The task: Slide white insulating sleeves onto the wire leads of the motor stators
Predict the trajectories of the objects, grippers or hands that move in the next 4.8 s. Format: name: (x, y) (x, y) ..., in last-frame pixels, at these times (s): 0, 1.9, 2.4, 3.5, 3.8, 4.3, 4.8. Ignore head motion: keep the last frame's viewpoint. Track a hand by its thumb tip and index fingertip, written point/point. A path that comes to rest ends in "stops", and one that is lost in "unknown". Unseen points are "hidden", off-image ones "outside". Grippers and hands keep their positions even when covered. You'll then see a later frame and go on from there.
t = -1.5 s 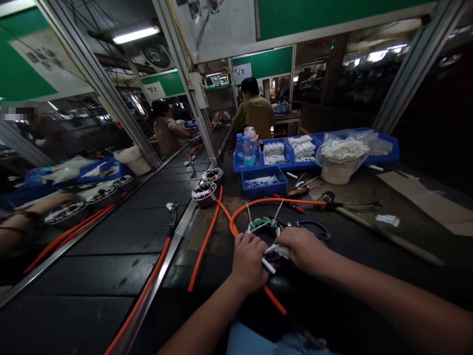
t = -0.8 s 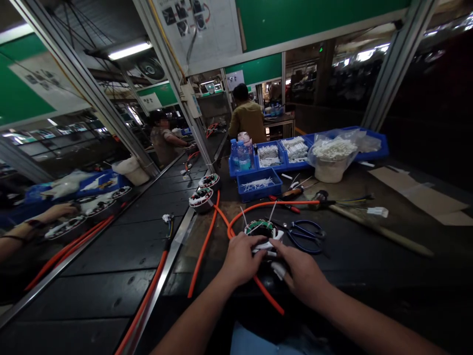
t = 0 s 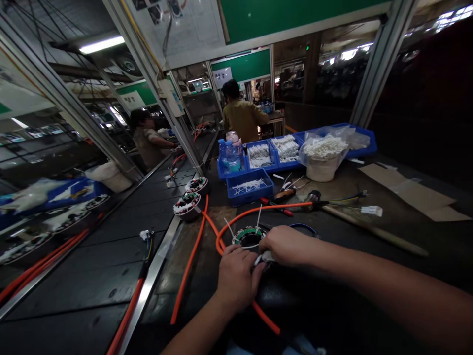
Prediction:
white insulating sleeve: hidden (259, 175) (280, 250) (263, 271) (264, 261) hidden hidden
left hand: (262, 263)/(262, 262) (263, 269)/(261, 260) (272, 279)/(258, 265) (264, 274)/(259, 258) (268, 276)/(263, 249) (255, 274)/(250, 276) (257, 270)/(258, 274)
right hand: (267, 255)/(263, 255) (261, 175)/(259, 175) (297, 248)/(287, 246) (288, 284)/(266, 278) (280, 268)/(264, 262) (267, 259)/(264, 262) (265, 256)/(262, 262)

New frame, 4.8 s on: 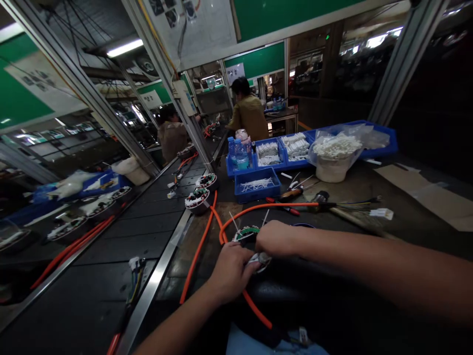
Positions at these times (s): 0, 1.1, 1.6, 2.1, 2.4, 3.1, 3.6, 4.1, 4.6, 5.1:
left hand: (258, 265)/(258, 269) (264, 269)/(266, 260) (263, 270)/(264, 260) (264, 269)/(265, 260) (262, 271)/(263, 259) (262, 273)/(254, 241) (257, 276)/(260, 244) (258, 267)/(264, 250) (259, 265)/(265, 251) (259, 265)/(267, 248)
right hand: (267, 253)/(264, 259) (273, 240)/(271, 246) (282, 236)/(269, 241) (277, 249)/(271, 254) (265, 246)/(264, 249) (269, 261)/(257, 260) (273, 259)/(257, 261) (271, 268)/(259, 258) (314, 178)/(310, 171) (336, 154)/(335, 152)

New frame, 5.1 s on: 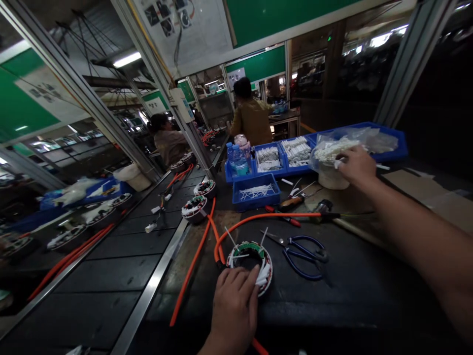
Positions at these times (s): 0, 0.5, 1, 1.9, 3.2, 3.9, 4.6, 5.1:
motor stator with orange cable: (250, 267) (250, 270) (250, 269) (249, 272) (247, 268) (254, 270) (258, 267) (259, 271)
white cable tie: hidden (291, 272) (288, 329) (271, 300) (245, 256) (260, 259) (258, 252) (262, 256)
left hand: (254, 287)/(263, 268) (255, 287)/(262, 271) (256, 286)/(263, 270) (255, 291)/(268, 279) (256, 288)/(254, 294) (261, 291)/(264, 278) (261, 292)/(265, 264) (255, 293)/(263, 289)
right hand: (339, 160)/(338, 158) (334, 304)/(323, 304) outside (276, 317)/(279, 302) (258, 272)/(261, 276) (287, 223)/(282, 222) (340, 167)/(338, 159) outside

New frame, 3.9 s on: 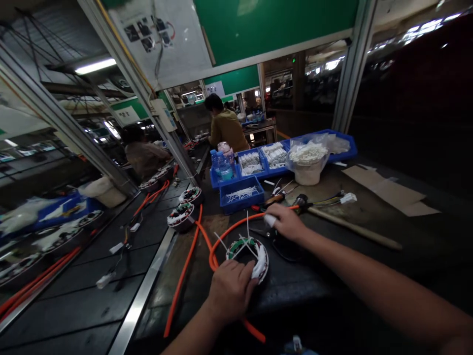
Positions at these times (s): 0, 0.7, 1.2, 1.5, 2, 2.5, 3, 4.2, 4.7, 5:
white cable tie: hidden hidden (282, 304) (280, 311) (262, 296) (260, 290) (256, 279) (265, 309) (251, 276) (244, 260)
left hand: (255, 278)/(256, 267) (255, 278)/(255, 253) (250, 281)/(256, 276) (250, 280)/(255, 276) (250, 281)/(252, 252) (248, 281)/(260, 272) (248, 281)/(260, 271) (254, 289)/(252, 280) (265, 292)/(256, 281) (254, 284)/(254, 276)
right hand: (272, 216)/(268, 216) (309, 164)/(306, 158) outside/(325, 349) outside (288, 338)/(271, 334) (267, 305)/(264, 293) (262, 290)/(265, 285) (258, 292)/(260, 294) (250, 263)/(251, 265) (292, 185)/(287, 179)

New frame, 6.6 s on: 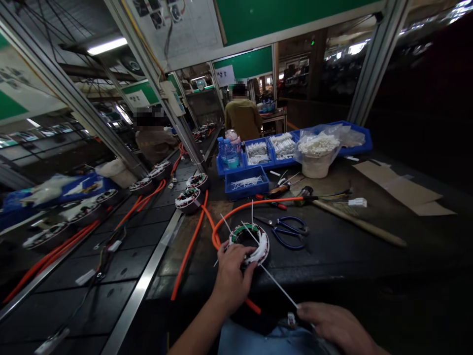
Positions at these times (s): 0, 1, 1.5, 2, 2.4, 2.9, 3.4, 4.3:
white cable tie: hidden (246, 273) (245, 273) (247, 276) (247, 276) (253, 279) (258, 283) (243, 247)
white cable tie: (279, 286) (262, 259) (261, 258) (260, 256) (260, 255) (258, 258) (250, 235) (253, 251)
left hand: (252, 262)/(256, 252) (254, 261)/(261, 254) (253, 261)/(261, 254) (253, 263)/(261, 255) (251, 265)/(261, 256) (253, 265)/(254, 267) (252, 264)/(254, 263) (242, 272)/(247, 263)
right hand: (326, 351)/(315, 335) (263, 265)/(267, 260) (264, 266)/(268, 261) (264, 263)/(263, 267) (267, 262)/(262, 265) (258, 257)/(262, 261) (255, 253)/(258, 256) (297, 238)/(283, 224)

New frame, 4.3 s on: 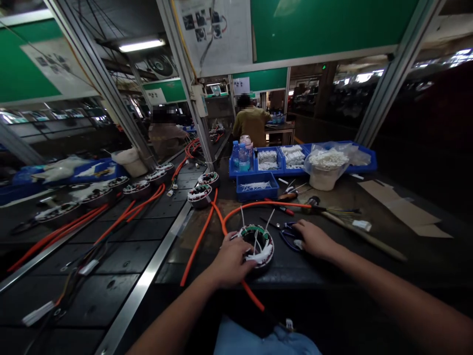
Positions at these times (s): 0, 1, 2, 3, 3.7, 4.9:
blue-handled cutting pliers: (291, 235) (298, 256) (291, 239) (274, 238) (289, 243) (284, 250)
white cable tie: (265, 247) hidden (254, 242) (254, 242) (254, 242) hidden
bunch of cut cable tie ends: hidden hidden (239, 213) (232, 221) (223, 225) (232, 238)
left hand: (254, 263)/(259, 256) (263, 245)/(264, 244) (241, 218)/(239, 205) (236, 225)/(239, 228) (232, 225)/(234, 224) (240, 235)/(238, 242)
right hand: (304, 241)/(291, 228) (300, 252)/(292, 252) (290, 233)/(281, 229) (273, 232)/(265, 232) (293, 237)/(282, 236) (289, 249)/(283, 247)

